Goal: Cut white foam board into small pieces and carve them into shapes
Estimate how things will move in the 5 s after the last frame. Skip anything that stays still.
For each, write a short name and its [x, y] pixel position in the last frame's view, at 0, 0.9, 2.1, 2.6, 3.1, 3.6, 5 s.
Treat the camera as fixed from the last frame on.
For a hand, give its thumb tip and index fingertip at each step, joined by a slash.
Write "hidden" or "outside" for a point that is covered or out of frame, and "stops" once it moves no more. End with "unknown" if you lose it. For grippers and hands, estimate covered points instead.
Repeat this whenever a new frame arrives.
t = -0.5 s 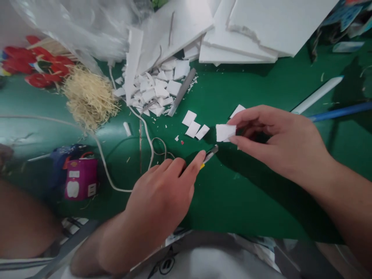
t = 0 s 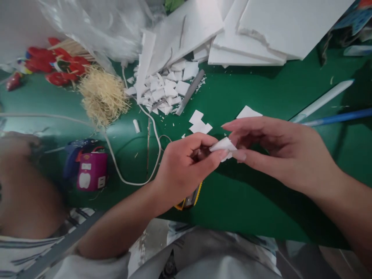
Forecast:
yellow utility knife: [192, 194] [192, 194] [192, 194] [199, 170] [195, 167] [200, 160] [232, 144]
small white foam workpiece: [227, 148] [250, 146] [236, 148] [238, 144] [244, 136] [240, 137] [237, 139]
left hand: [223, 152]/[219, 154] [224, 150]/[214, 154] [181, 112]/[174, 108] [199, 176]/[189, 178] [186, 177]/[185, 185] [189, 169]/[196, 160] [215, 166]/[226, 145]
right hand: [231, 150]/[219, 135] [241, 146]/[238, 128] [234, 146]/[243, 142] [235, 149]/[236, 132] [235, 146]/[241, 125] [247, 142]/[233, 120] [240, 142]/[243, 135]

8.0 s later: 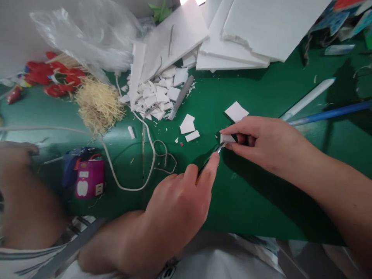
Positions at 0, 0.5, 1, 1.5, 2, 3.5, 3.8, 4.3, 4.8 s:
yellow utility knife: [207, 160] [212, 153] [224, 144] [224, 144] [225, 143] [197, 167] [199, 168] [198, 192] [198, 192]
small white foam workpiece: [227, 140] [227, 140] [227, 140] [227, 140] [227, 139] [227, 140] [226, 140] [218, 152] [217, 153]
left hand: [200, 179]/[215, 156] [194, 179]/[210, 158] [205, 171]/[218, 151] [205, 168]/[218, 147] [206, 169]/[219, 146] [187, 180]/[209, 160] [197, 186]/[208, 166] [216, 149]/[214, 152] [213, 145]/[210, 149]
right hand: [227, 142]/[219, 139] [227, 142]/[219, 137] [228, 143]/[219, 138] [228, 142]/[220, 138] [228, 142]/[220, 138] [228, 143]/[221, 132] [230, 142]/[224, 137] [220, 153]/[206, 127] [207, 157]/[216, 157]

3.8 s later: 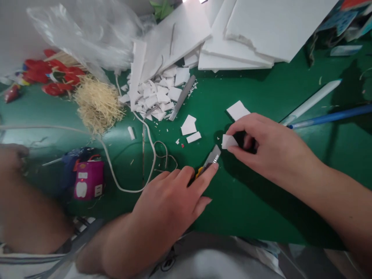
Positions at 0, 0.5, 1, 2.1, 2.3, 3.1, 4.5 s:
yellow utility knife: [201, 170] [201, 196] [201, 196] [201, 196] [201, 196] [197, 186] [211, 164]
small white foam workpiece: [229, 142] [221, 155] [221, 156] [224, 144] [229, 143] [228, 143] [225, 142]
tiny white foam offcut: hidden [217, 155] [214, 156] [155, 108] hidden hidden hidden
left hand: [199, 188]/[210, 168] [220, 152]/[217, 155] [216, 148]/[214, 152] [162, 110]/[161, 105] [197, 155]/[186, 154] [213, 193]/[198, 186] [198, 188]/[211, 170]
right hand: [232, 144]/[226, 139] [224, 156]/[209, 129] [211, 160]/[219, 161] [224, 144]/[219, 140] [227, 144]/[222, 135] [232, 149]/[227, 138] [232, 149]/[228, 139]

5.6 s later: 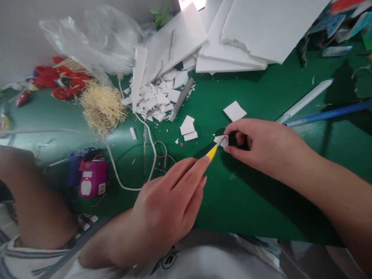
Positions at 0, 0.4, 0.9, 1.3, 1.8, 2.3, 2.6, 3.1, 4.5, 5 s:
yellow utility knife: [209, 157] [212, 155] [220, 153] [226, 148] [226, 147] [220, 149] [215, 154] [212, 163] [199, 160] [206, 155]
left hand: [199, 178]/[209, 162] [203, 178]/[212, 158] [206, 179]/[218, 157] [209, 176]/[220, 161] [209, 175]/[219, 160] [211, 176]/[217, 152] [206, 177]/[214, 157] [203, 194]/[210, 166] [190, 169]/[203, 156] [192, 170]/[203, 156]
right hand: [228, 145]/[225, 140] [229, 146]/[226, 140] [229, 146]/[225, 140] [227, 146]/[226, 140] [228, 145]/[228, 141] [227, 143]/[225, 131] [228, 140]/[224, 130] [228, 139]/[218, 133] [224, 146]/[224, 142] [225, 145]/[224, 143]

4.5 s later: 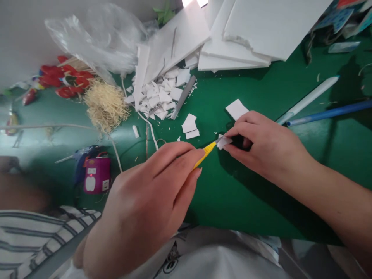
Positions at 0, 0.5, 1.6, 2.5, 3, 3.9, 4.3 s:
yellow utility knife: [201, 157] [208, 152] [217, 146] [210, 144] [209, 146] [209, 145] [213, 144]
small white foam workpiece: [224, 142] [224, 142] [225, 140] [244, 115] [242, 116] [240, 116] [242, 114]
left hand: [192, 166]/[204, 153] [194, 167]/[205, 153] [202, 162]/[207, 162] [200, 158]/[213, 144] [198, 158]/[211, 145] [198, 158]/[211, 144] [200, 163]/[213, 148]
right hand: [226, 144]/[226, 140] [227, 143]/[226, 141] [227, 146]/[220, 133] [236, 116]/[235, 115] [235, 118]/[234, 118] [235, 119]/[233, 120] [237, 115]/[233, 116]

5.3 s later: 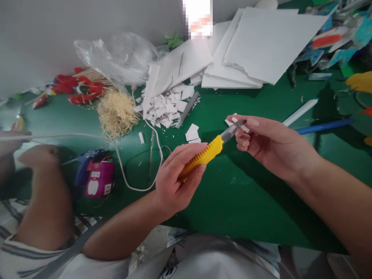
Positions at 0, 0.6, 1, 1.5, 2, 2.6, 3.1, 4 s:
small white foam workpiece: [241, 125] [246, 118] [241, 120] [236, 124] [236, 123] [235, 124] [233, 126] [233, 127]
left hand: [201, 164]/[208, 148] [200, 161]/[207, 148] [199, 158]/[206, 146] [197, 157]/[205, 145] [198, 158]/[208, 147] [199, 160]/[210, 148] [199, 161]/[213, 149] [201, 163]/[213, 150]
right hand: [238, 122]/[230, 120] [247, 104]/[233, 118] [245, 109]/[233, 126] [237, 119]/[228, 120] [236, 122]/[237, 119] [235, 123]/[237, 119] [234, 125]/[236, 123] [234, 128]/[234, 125]

